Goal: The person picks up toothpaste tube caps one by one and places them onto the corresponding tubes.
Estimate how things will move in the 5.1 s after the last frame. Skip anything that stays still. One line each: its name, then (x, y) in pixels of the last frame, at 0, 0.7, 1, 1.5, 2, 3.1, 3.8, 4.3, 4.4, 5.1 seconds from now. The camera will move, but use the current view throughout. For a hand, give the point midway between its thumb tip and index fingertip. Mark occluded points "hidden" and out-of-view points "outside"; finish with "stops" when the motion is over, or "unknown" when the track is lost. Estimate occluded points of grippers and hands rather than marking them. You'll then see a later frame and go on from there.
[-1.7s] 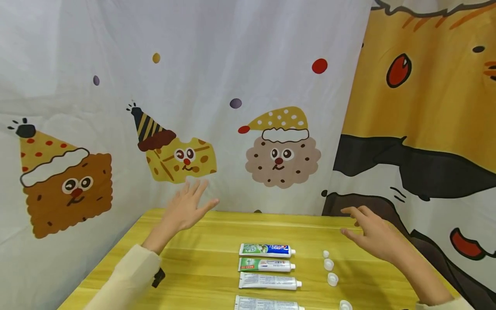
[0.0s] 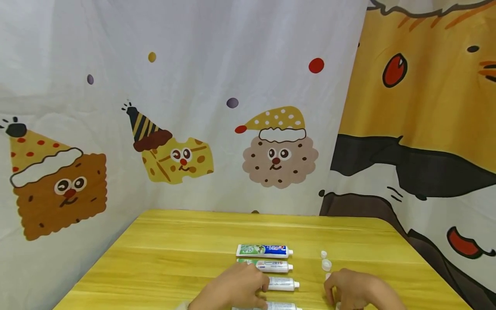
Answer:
large white toothpaste tube: (271, 307) (271, 307) (270, 305) (274, 295) (276, 291) (276, 288) (277, 288) (278, 289) stops
white toothpaste cap: (339, 306) (324, 287) (317, 265) (313, 248) (304, 262) (301, 268) (302, 270) (301, 271) stops
left hand: (268, 306) outside outside (277, 306) (279, 299) (279, 296) (279, 297) (283, 296) stops
right hand: outside (323, 292) (314, 270) (309, 250) (303, 265) (298, 272) (299, 276) stops

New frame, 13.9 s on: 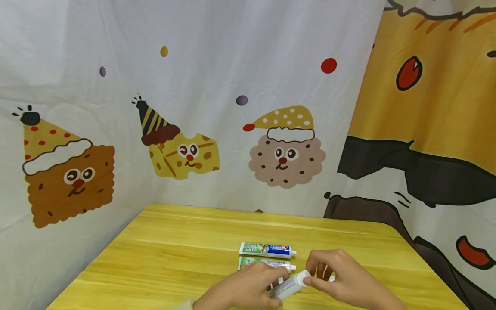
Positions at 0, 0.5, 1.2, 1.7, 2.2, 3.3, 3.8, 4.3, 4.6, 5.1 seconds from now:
large white toothpaste tube: (281, 291) (281, 291) (281, 291) (281, 291) (281, 291) (274, 304) (274, 305) (267, 303) stops
white toothpaste cap: (305, 277) (305, 277) (305, 277) (305, 277) (305, 277) (302, 307) stops
left hand: (287, 297) (287, 297) (287, 297) (287, 298) (287, 297) (276, 309) (277, 307) (276, 271) (274, 274) (274, 282)
right hand: (307, 280) (305, 281) (306, 283) (307, 283) (306, 281) (319, 266) (320, 265) (322, 254) (323, 261) (331, 275)

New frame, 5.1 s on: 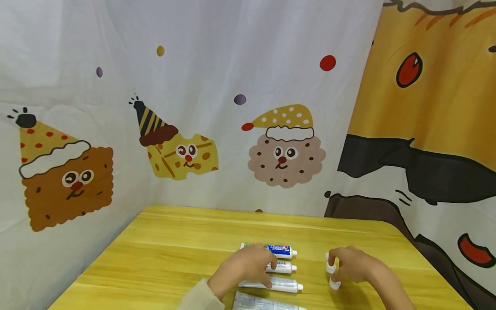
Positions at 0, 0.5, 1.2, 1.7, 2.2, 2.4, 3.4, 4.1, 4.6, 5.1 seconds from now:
slim white toothpaste tube: (271, 284) (271, 283) (273, 282) (277, 276) (278, 273) (277, 273) (277, 271) stops
white toothpaste cap: (335, 283) (333, 281) (330, 278) (324, 261) (320, 251) (315, 245) (304, 253) stops
left hand: (274, 283) (271, 290) (265, 290) (274, 287) (280, 280) stops
right hand: (331, 275) (331, 285) (327, 282) (318, 265) (313, 253) (310, 246) (304, 255) (304, 257) stops

